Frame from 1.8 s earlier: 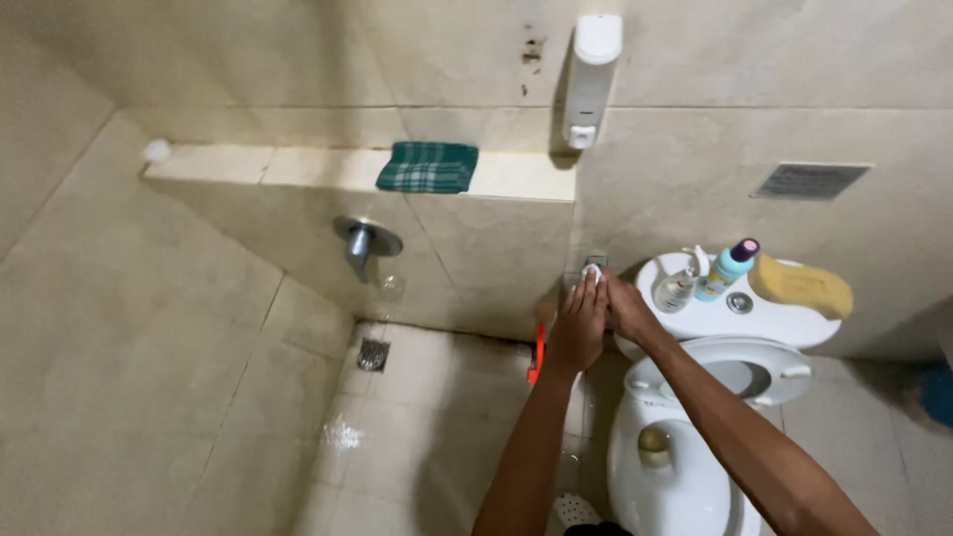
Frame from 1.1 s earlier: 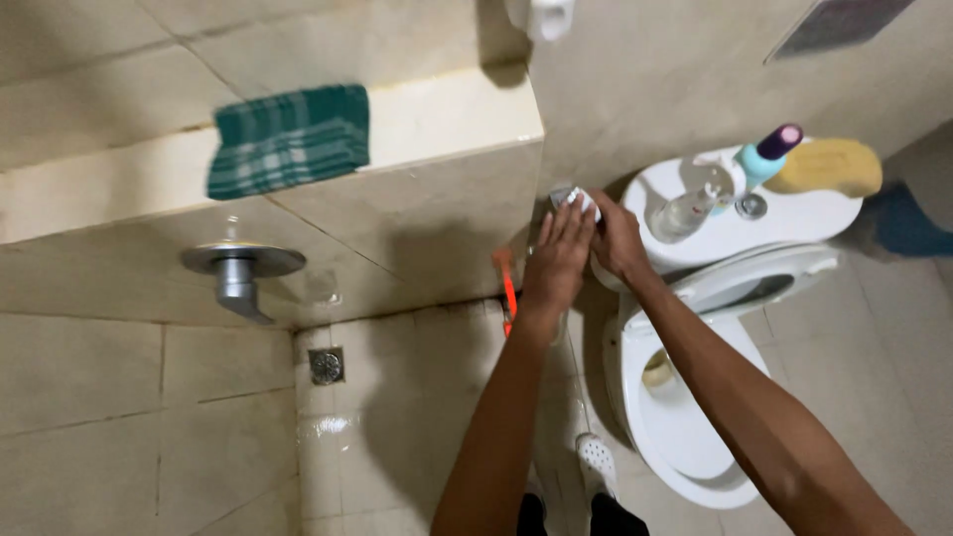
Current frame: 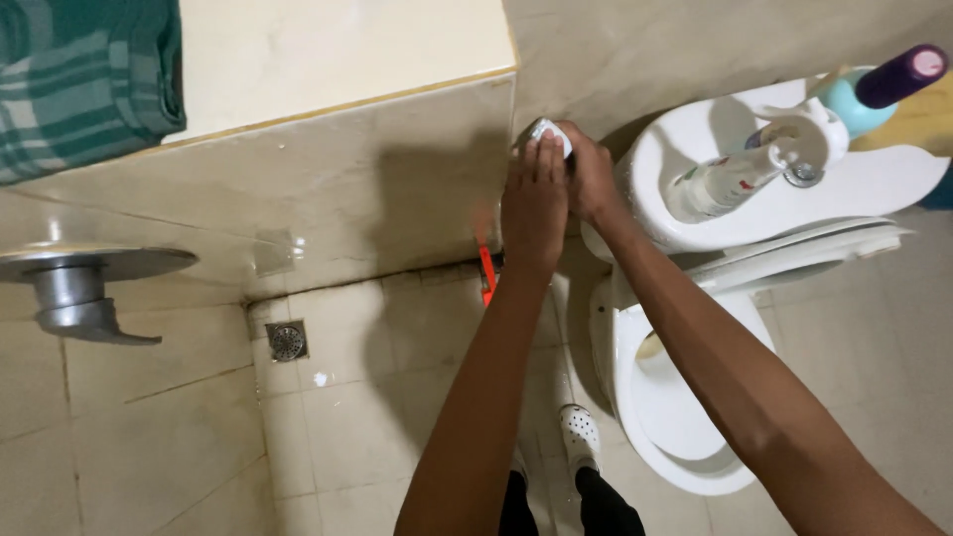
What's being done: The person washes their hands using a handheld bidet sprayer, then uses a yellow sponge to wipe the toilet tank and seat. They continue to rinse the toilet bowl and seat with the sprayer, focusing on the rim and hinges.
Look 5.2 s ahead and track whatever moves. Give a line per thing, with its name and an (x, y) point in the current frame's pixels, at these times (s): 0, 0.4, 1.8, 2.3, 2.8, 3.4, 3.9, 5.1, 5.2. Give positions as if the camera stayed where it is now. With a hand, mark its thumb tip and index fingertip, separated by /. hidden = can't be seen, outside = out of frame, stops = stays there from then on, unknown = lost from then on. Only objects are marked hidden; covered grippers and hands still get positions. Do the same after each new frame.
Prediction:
clear spray bottle with white trigger: (740, 174) (740, 174) (759, 126) (770, 119) (745, 56) (359, 200) outside outside outside
handheld bidet sprayer: (551, 138) (545, 141) (536, 116) stops
left hand: (558, 178)/(553, 139) (564, 188)/(557, 150) (791, 223)/(849, 137) (828, 247)/(889, 148) (783, 224)/(877, 90) (329, 351)/(255, 139) unknown
right hand: (549, 147)/(545, 125) (552, 181)/(571, 130) (797, 190)/(852, 112) (786, 151)/(756, 125) (764, 181)/(799, 76) (286, 268)/(219, 130) outside outside outside

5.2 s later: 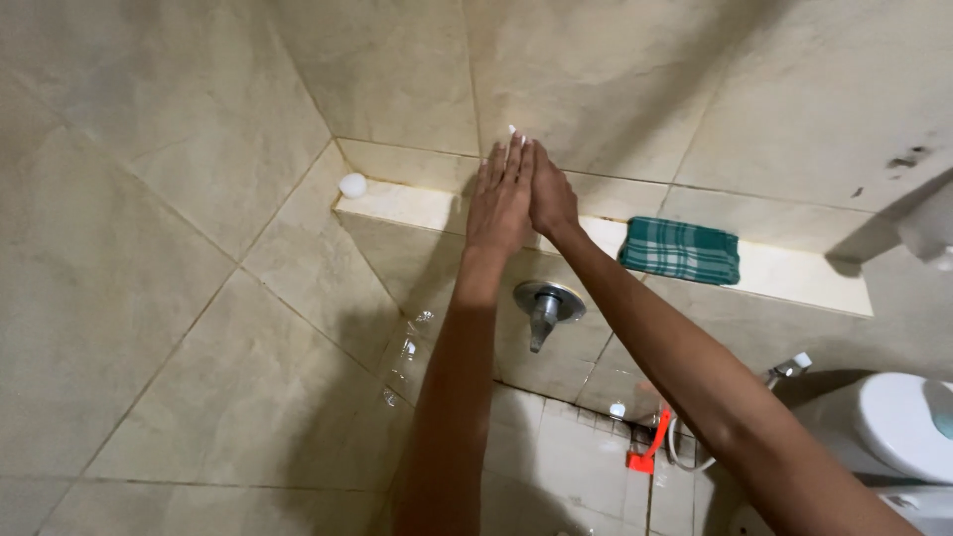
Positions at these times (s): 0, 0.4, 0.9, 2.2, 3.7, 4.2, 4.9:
light blue bottle with purple cap: (941, 408) (941, 408) (941, 408) (941, 408) (839, 258) (616, 196) (592, 179)
left hand: (523, 208)/(528, 137) (579, 213)/(594, 156) (817, 277)/(819, 234) outside (895, 304)/outside (613, 229)/(648, 160) (594, 239)/(597, 163)
right hand: (525, 159)/(531, 141) (588, 209)/(601, 159) (806, 274)/(834, 225) outside (890, 305)/outside (619, 217)/(651, 161) (585, 219)/(618, 157)

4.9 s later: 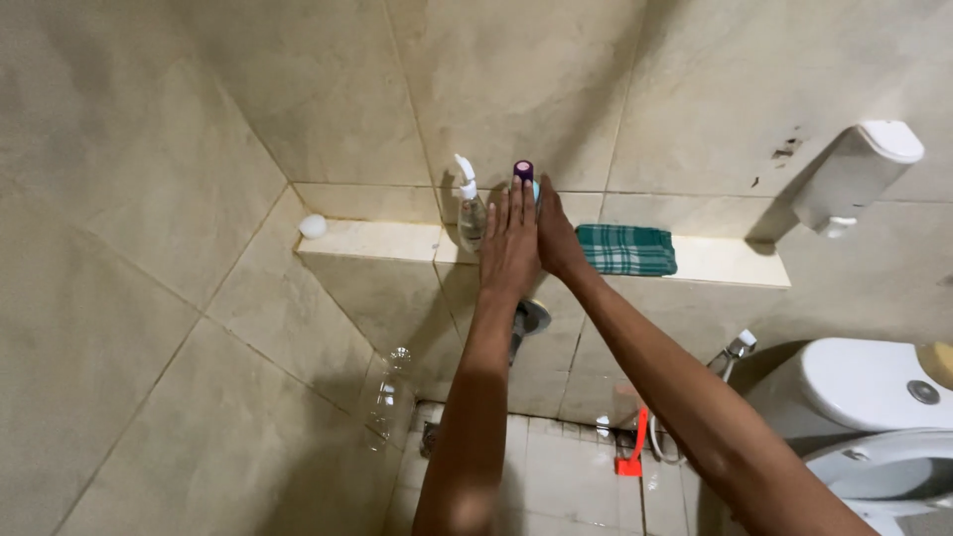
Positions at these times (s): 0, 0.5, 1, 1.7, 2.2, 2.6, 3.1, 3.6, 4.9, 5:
light blue bottle with purple cap: (529, 197) (557, 203) stops
yellow sponge: (937, 363) (937, 363) (937, 363) (937, 363) (937, 363) (937, 363) outside outside (798, 296) (786, 285)
left hand: (534, 243)/(526, 181) (621, 297)/(620, 250) (833, 398)/(823, 357) outside outside outside outside outside (773, 339)/(807, 280) (762, 325)/(794, 270)
right hand: (525, 229)/(543, 175) (635, 287)/(653, 241) (861, 414)/(885, 365) outside outside outside outside outside (875, 336)/(876, 287) (856, 322)/(859, 276)

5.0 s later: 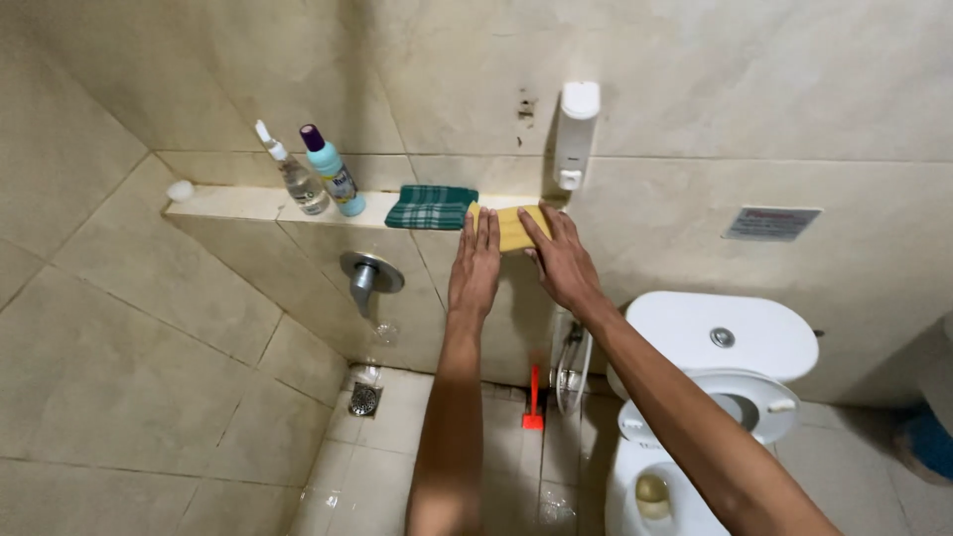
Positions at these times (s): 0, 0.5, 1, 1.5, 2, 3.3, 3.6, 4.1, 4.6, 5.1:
yellow sponge: (512, 226) (502, 202) (511, 190) stops
left hand: (478, 262)/(490, 210) (476, 238)/(487, 189) (510, 247)/(502, 207) (627, 316)/(616, 277) (729, 371)/(720, 327) (604, 392)/(594, 354) (560, 370)/(550, 335) (537, 354)/(532, 325) (508, 329)/(499, 299) (380, 268)/(362, 240)
right hand: (528, 250)/(520, 210) (509, 220)/(507, 183) (528, 247)/(544, 204) (663, 322)/(683, 282) (796, 386)/(823, 340) (698, 395)/(716, 352) (637, 375)/(654, 336) (596, 351)/(619, 318) (570, 318)/(591, 283) (416, 274)/(423, 237)

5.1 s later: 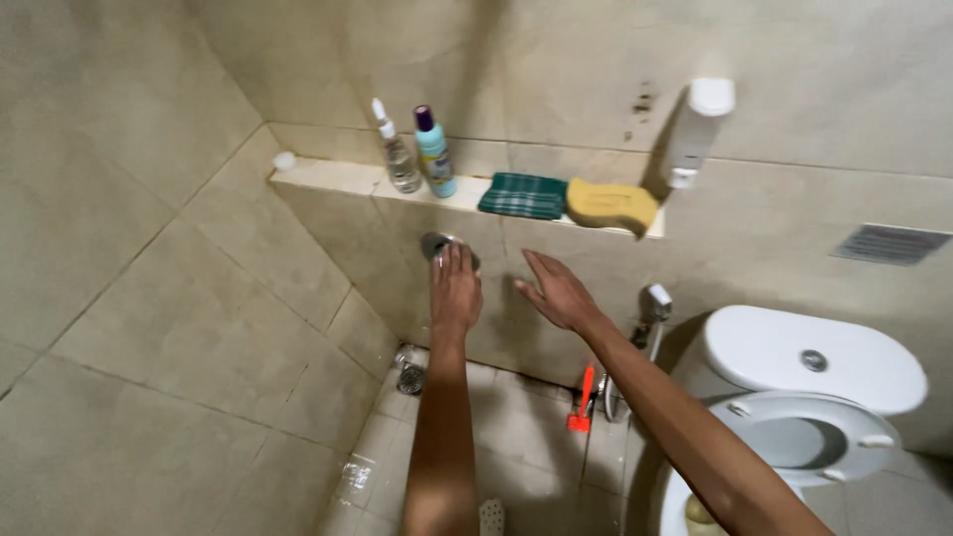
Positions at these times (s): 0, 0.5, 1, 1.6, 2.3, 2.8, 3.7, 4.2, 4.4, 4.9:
clear spray bottle with white trigger: (398, 155) (398, 155) (406, 144) (434, 215) (711, 443) outside outside outside outside outside
left hand: (477, 273)/(463, 243) (362, 168)/(350, 131) (367, 156)/(370, 110) (402, 213)/(411, 179) (692, 456)/(730, 428) outside outside outside outside outside
right hand: (518, 285)/(526, 247) (373, 171)/(373, 127) (378, 154)/(384, 113) (403, 214)/(409, 177) (708, 461)/(733, 432) outside outside outside outside outside

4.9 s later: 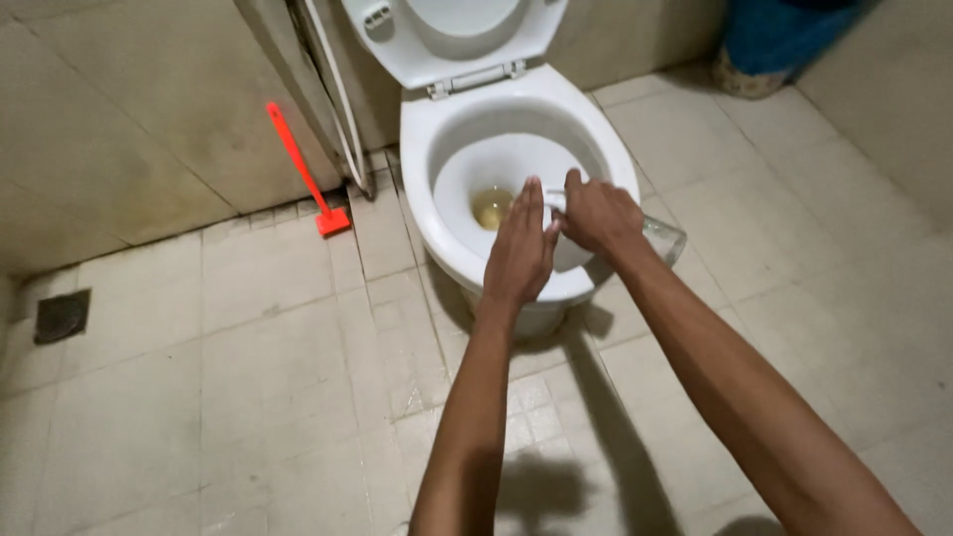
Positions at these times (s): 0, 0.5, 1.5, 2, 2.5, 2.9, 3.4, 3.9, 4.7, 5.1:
clear spray bottle with white trigger: (628, 228) (633, 222) (628, 237) (626, 246) (628, 242) (626, 247) (631, 244) (631, 240) (628, 237) (606, 218)
left hand: (555, 221)/(534, 180) (564, 230)/(537, 194) (557, 233)/(539, 194) (564, 240)/(544, 197) (562, 240)/(541, 199) (560, 242)/(539, 201) (559, 245)/(541, 205) (554, 249)/(536, 209) (550, 255)/(532, 215) (547, 254)/(511, 213)
right hand: (555, 222)/(577, 192) (560, 223)/(581, 196) (556, 224)/(579, 197) (558, 226)/(583, 206) (556, 228)/(579, 208) (556, 231)/(577, 210) (556, 233)/(579, 212) (557, 232)/(577, 205) (556, 236)/(572, 210) (537, 230)/(551, 203)

